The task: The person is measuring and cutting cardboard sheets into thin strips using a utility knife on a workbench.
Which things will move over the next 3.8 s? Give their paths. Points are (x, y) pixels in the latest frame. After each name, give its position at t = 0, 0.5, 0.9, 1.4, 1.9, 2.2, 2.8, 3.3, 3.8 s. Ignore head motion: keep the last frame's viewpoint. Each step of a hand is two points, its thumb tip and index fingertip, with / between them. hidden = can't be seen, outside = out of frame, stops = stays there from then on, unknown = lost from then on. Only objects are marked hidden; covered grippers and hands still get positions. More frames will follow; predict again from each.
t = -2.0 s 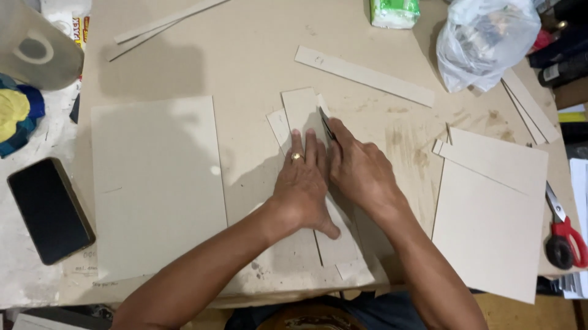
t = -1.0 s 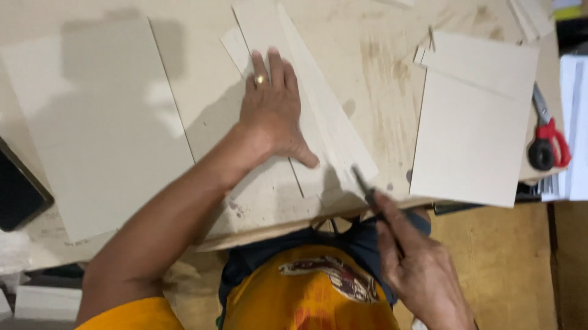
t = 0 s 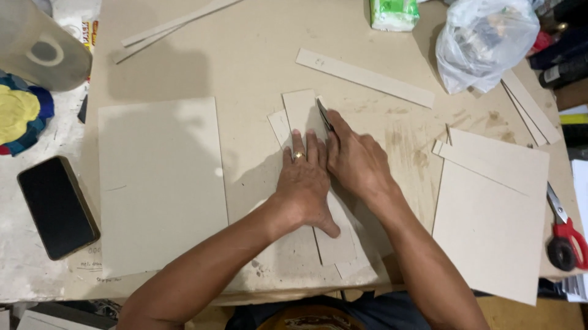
black utility knife: (328, 121) (353, 230) (365, 284) (351, 151) (331, 122) (325, 121) (362, 271) (398, 251) (390, 239)
long thin cardboard offcut: hidden hidden hidden hidden hidden hidden hidden (339, 178) (372, 174)
left hand: (331, 241)/(319, 147) (335, 241)/(320, 144) (332, 242)/(319, 143) (335, 240)/(319, 147) (332, 240)/(318, 147) (329, 242)/(316, 149) (334, 239)/(321, 142) (335, 240)/(320, 142) (342, 244)/(323, 189)
right hand: (329, 136)/(327, 112) (359, 258)/(358, 221) (373, 328)/(376, 283) (355, 175)/(356, 147) (339, 140)/(336, 116) (327, 138)/(325, 113) (368, 311)/(370, 267) (375, 265)/(385, 248) (359, 254)/(370, 252)

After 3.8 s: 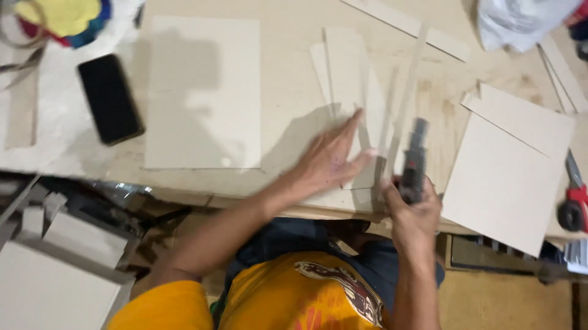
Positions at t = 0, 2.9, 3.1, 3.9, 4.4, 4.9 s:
black utility knife: (414, 167) (468, 175) (442, 177) (524, 144) (489, 162) (489, 162)
small cardboard gauge strip with marked end: (507, 126) (507, 126) (507, 126) (507, 126) (512, 104) (452, 133)
wide cardboard strip stack: (354, 108) (354, 108) (354, 108) (354, 108) (360, 97) (315, 91)
long thin cardboard offcut: (408, 101) hidden hidden outside outside hidden
left hand: (371, 159)/(358, 112) (217, 207)/(210, 202) (240, 216)/(241, 204) (362, 161)/(343, 130) (380, 153)/(346, 89) (306, 134)/(300, 115)
right hand: (382, 179)/(392, 180) (474, 181)/(455, 186) (428, 182)/(430, 182) (496, 145)/(512, 130) (504, 119)/(510, 100) (455, 146)/(445, 117)

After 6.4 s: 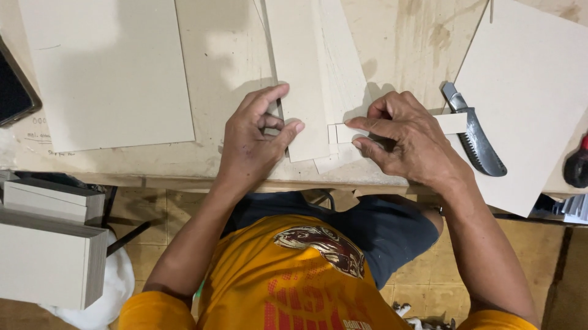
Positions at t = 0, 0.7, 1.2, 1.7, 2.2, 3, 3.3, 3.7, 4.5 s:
small cardboard gauge strip with marked end: (397, 128) (398, 128) (398, 127) (398, 126) (399, 127) outside outside outside outside
wide cardboard strip stack: (299, 60) (301, 63) (302, 63) (302, 61) (302, 63) (301, 52) (301, 48) (299, 50) (295, 48)
left hand: (300, 125)/(287, 86) (322, 157)/(323, 139) (323, 154)/(320, 140) (322, 153)/(319, 139) (316, 150)/(317, 142) (316, 143)/(327, 52) (315, 144)/(324, 44) (316, 148)/(324, 48) (313, 143)/(323, 48)
right hand: (356, 146)/(348, 123) (356, 146)/(347, 122) (357, 146)/(346, 122) (357, 145)/(347, 121) (357, 147)/(348, 123) (364, 8)/outside (353, 10)/outside (349, 13)/outside (344, 12)/outside

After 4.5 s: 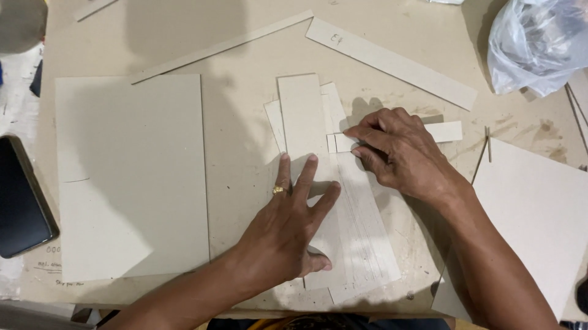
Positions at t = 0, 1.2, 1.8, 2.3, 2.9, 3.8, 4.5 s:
small cardboard gauge strip with marked end: (394, 138) (389, 98) (390, 100) (389, 101) (389, 102) (389, 102) (410, 258)
right hand: (355, 154)/(346, 134) (350, 116)/(339, 97) (351, 119)/(340, 100) (351, 121)/(340, 101) (351, 121)/(340, 101) (349, 120)/(341, 100) (371, 275)/(361, 250)

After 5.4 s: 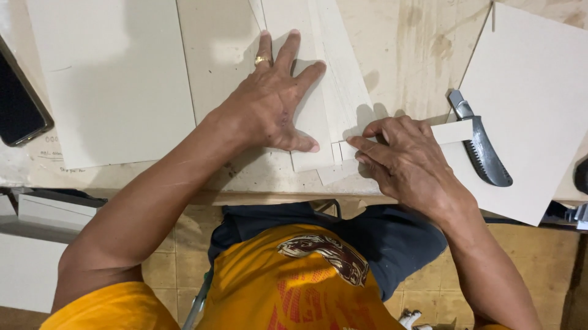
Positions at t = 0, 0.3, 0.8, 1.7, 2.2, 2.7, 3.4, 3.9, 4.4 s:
small cardboard gauge strip with marked end: (401, 141) (402, 141) (401, 142) (401, 142) (402, 142) (403, 142) (444, 37) outside outside
left hand: (310, 152)/(321, 62) (310, 155)/(321, 63) (310, 157)/(322, 63) (324, 160)/(320, 77) (328, 159)/(317, 80) (330, 161)/(319, 75) (329, 156)/(317, 50) (333, 161)/(316, 39) (335, 163)/(325, 48)
right hand: (363, 163)/(349, 140) (364, 164)/(349, 140) (363, 165)/(349, 141) (361, 165)/(349, 141) (362, 165)/(348, 140) (361, 163)/(347, 140) (398, 59)/(385, 33) outside outside

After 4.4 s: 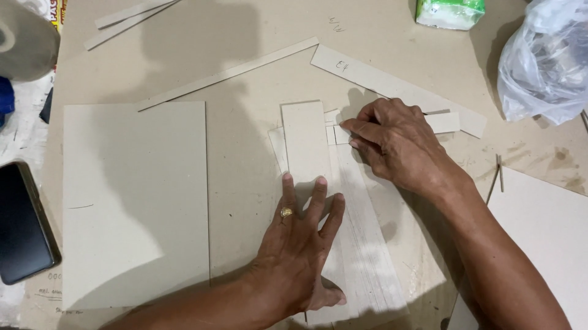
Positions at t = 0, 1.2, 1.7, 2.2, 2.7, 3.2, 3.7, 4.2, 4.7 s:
small cardboard gauge strip with marked end: (393, 128) (392, 129) (392, 128) (396, 135) (420, 306) (415, 299) stops
wide cardboard strip stack: (312, 205) (312, 206) (312, 204) (311, 210) (310, 218) stops
left hand: (346, 307)/(340, 200) (343, 311)/(339, 200) (342, 310)/(339, 199) (343, 306)/(339, 204) (334, 304)/(334, 196) stops
right hand: (356, 146)/(343, 124) (354, 144)/(341, 127) (354, 142)/(340, 126) (356, 151)/(346, 133) (379, 324)/(370, 296) (374, 315)/(360, 288) stops

